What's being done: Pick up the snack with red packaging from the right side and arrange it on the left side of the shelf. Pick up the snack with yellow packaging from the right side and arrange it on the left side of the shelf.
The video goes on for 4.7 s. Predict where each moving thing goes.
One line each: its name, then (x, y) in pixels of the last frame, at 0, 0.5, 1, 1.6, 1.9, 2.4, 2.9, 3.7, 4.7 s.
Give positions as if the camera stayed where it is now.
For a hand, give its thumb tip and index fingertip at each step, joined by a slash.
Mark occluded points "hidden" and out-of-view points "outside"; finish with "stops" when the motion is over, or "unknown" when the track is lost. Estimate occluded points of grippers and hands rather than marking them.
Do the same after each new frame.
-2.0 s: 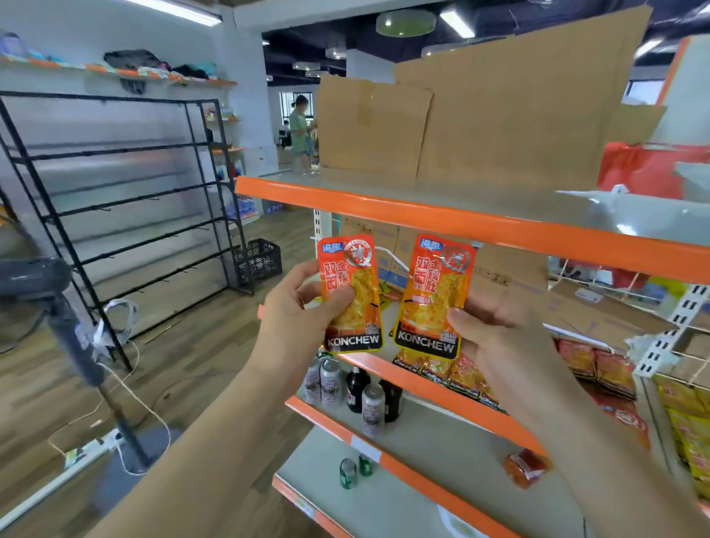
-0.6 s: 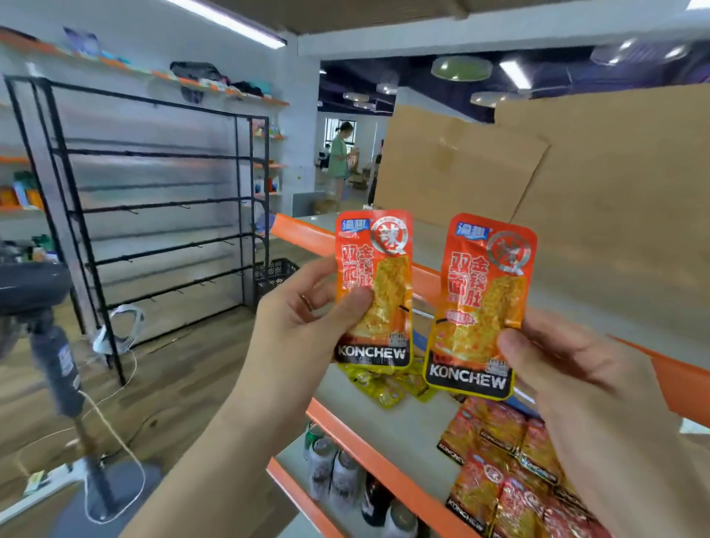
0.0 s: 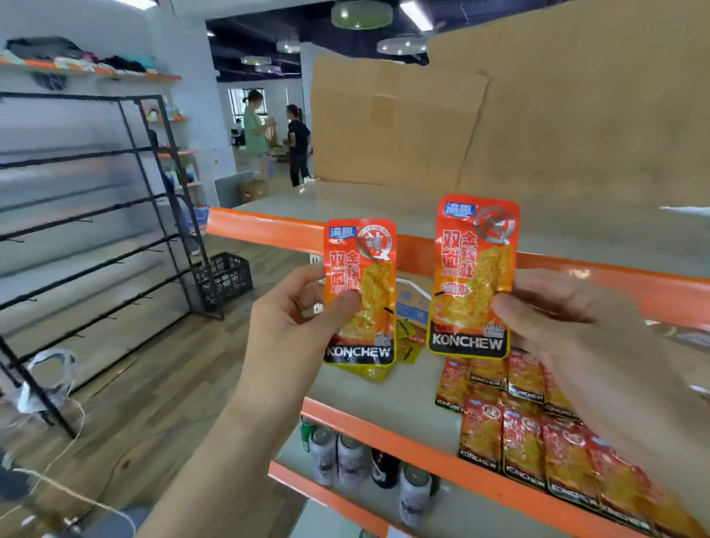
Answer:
red KONCHEW snack packet: (361, 293) (385, 362) (395, 391) (410, 400) (413, 407) (415, 410) (418, 410) (414, 407) (422, 411)
red KONCHEW snack packet: (474, 277) (480, 360) (466, 391) (451, 416) stops
left hand: (367, 298)/(357, 274) (379, 361)/(373, 344) (386, 391)/(382, 375) (403, 397)/(405, 387) (407, 402)/(406, 394) (412, 406)/(406, 399) (425, 417)/(409, 397) (423, 417)/(403, 390) (423, 413)/(416, 399)
right hand: (491, 303)/(473, 278) (490, 386)/(487, 376) (477, 407)/(485, 419) (464, 420)/(455, 413) (460, 430)/(457, 428) (449, 434)/(445, 428) (448, 430)/(445, 424) (440, 432)/(439, 422) (452, 428)/(450, 424)

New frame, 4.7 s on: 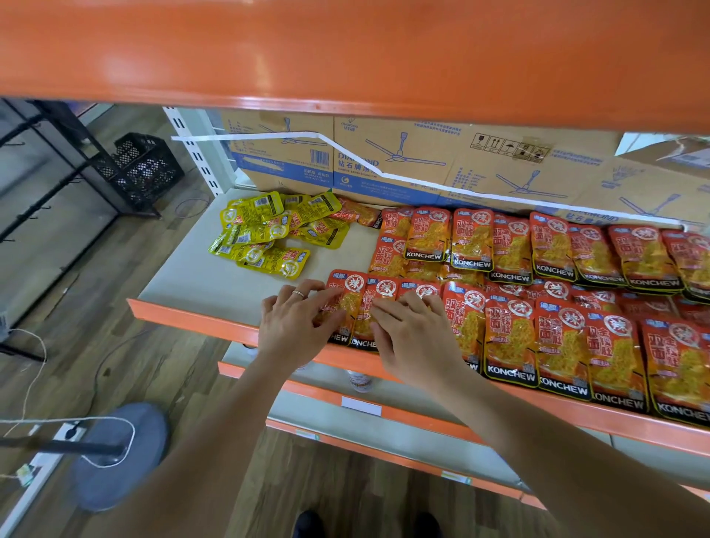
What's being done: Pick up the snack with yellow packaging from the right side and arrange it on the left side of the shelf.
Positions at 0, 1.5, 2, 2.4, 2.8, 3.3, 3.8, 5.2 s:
yellow KONCHEW snack packet: hidden hidden hidden (244, 252) (245, 246) (187, 261) outside hidden
yellow KONCHEW snack packet: hidden hidden hidden (272, 258) (274, 251) (252, 238) outside hidden
left hand: (342, 309)/(340, 290) (124, 253)/(80, 204) (211, 260)/(191, 215) (267, 263)/(230, 244) (244, 257)/(235, 239) (175, 258)/(189, 256) outside unknown
right hand: (377, 321)/(377, 314) (135, 215)/(133, 164) (216, 227)/(225, 197) (268, 274)/(285, 253) (289, 266)/(299, 254) (254, 222)/(291, 263) outside unknown

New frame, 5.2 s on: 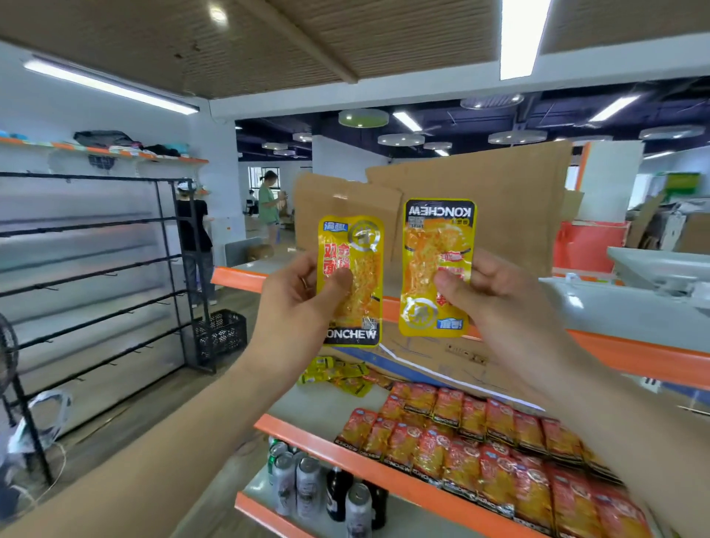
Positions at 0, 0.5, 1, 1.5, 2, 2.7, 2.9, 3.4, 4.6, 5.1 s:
yellow KONCHEW snack packet: (351, 282) (594, 331) outside outside outside outside outside outside outside outside
yellow KONCHEW snack packet: (436, 268) (691, 332) outside outside outside outside outside outside outside outside
left hand: (350, 265)/(357, 272) (575, 311)/(600, 315) outside outside outside outside outside outside outside outside
right hand: (434, 277)/(423, 262) (673, 337)/(668, 325) outside outside outside outside outside outside outside outside

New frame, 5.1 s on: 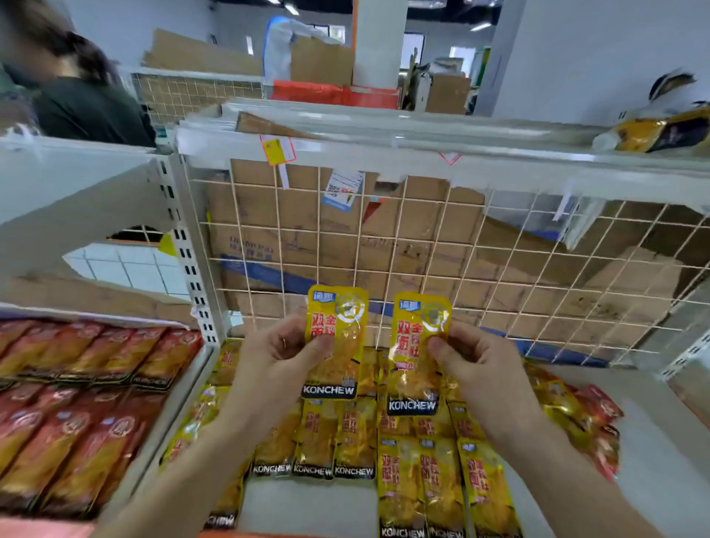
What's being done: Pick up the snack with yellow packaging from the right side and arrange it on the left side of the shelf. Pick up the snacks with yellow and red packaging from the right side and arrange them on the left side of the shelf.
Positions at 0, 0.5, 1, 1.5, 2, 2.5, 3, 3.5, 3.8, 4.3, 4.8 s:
yellow KONCHEW snack packet: (334, 343) (312, 440) (321, 477) (316, 475) (316, 480) (321, 474) stops
yellow KONCHEW snack packet: (417, 354) (374, 440) (363, 479) (361, 487) (351, 489) (349, 490) (343, 485) stops
left hand: (333, 337)/(341, 340) (305, 427)/(300, 450) (318, 460)/(316, 430) (307, 472)/(304, 445) (325, 490)/(317, 454) (326, 490)/(321, 454) (326, 466)/(327, 431) (323, 462)/(327, 431) (324, 465)/(328, 432) (322, 466)/(324, 433) (417, 477)/(412, 432)
right hand: (426, 341)/(416, 332) (379, 425)/(377, 417) (367, 457)/(383, 404) (372, 469)/(387, 430) (357, 493)/(349, 451) (353, 483)/(352, 451) (355, 461)/(360, 439) (353, 466)/(358, 434) (350, 468)/(356, 436) (348, 473)/(351, 437) (470, 464)/(461, 429)

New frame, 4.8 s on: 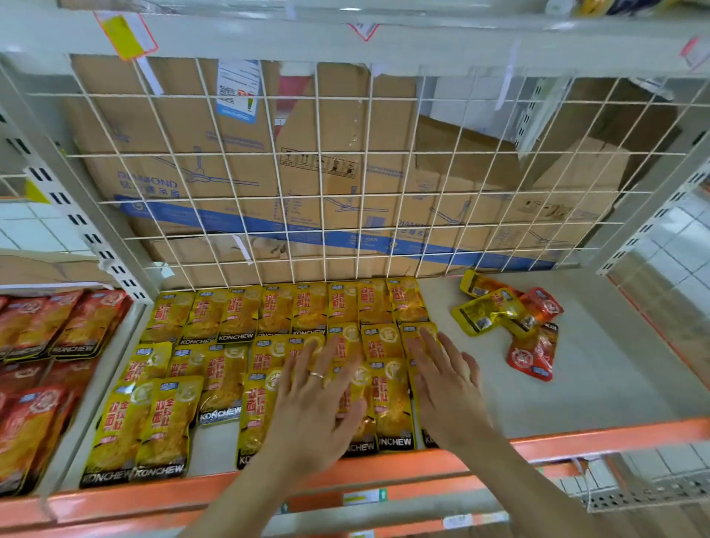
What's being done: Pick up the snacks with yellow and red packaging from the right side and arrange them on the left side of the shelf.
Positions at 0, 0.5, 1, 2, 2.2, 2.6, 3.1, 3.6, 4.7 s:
yellow KONCHEW snack packet: (488, 312) (488, 312) (488, 312) (488, 312) (488, 312) (488, 312) (508, 305) (495, 313) (634, 104)
red KONCHEW snack packet: (537, 306) (537, 306) (537, 306) (537, 306) (537, 306) (537, 306) (542, 303) (533, 308) outside
left hand: (363, 397)/(359, 356) (396, 406)/(385, 368) (398, 405)/(388, 367) (487, 268)/(473, 212) (495, 282)/(487, 238) (514, 313)/(496, 273) (502, 312)/(499, 283) (504, 318)/(474, 293) (663, 94)/(649, 82)
right hand: (418, 376)/(410, 345) (413, 385)/(414, 356) (414, 386)/(413, 354) (512, 254)/(512, 217) (534, 274)/(542, 227) (557, 301)/(554, 252) (555, 309)/(539, 278) (541, 318)/(546, 295) outside

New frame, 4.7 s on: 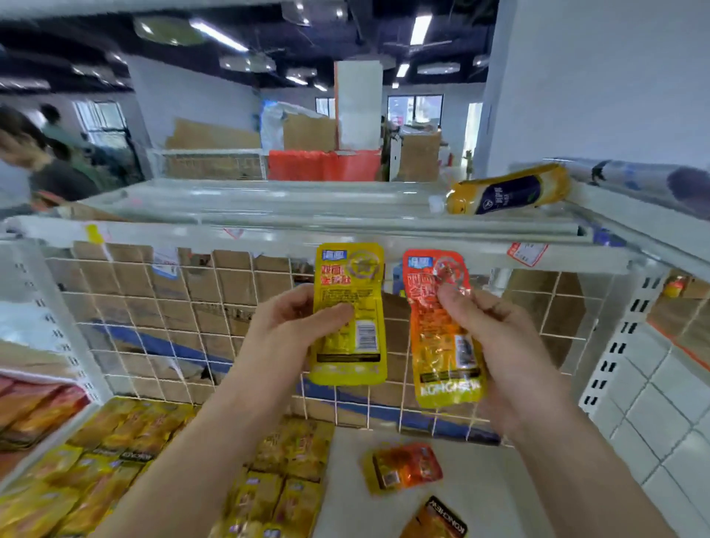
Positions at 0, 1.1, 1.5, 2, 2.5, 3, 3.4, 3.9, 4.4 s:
yellow KONCHEW snack packet: (348, 314) outside outside outside outside outside outside outside outside
red KONCHEW snack packet: (444, 328) outside outside outside outside outside outside outside outside
left hand: (350, 313)/(360, 298) outside unknown
right hand: (438, 295)/(421, 298) outside unknown

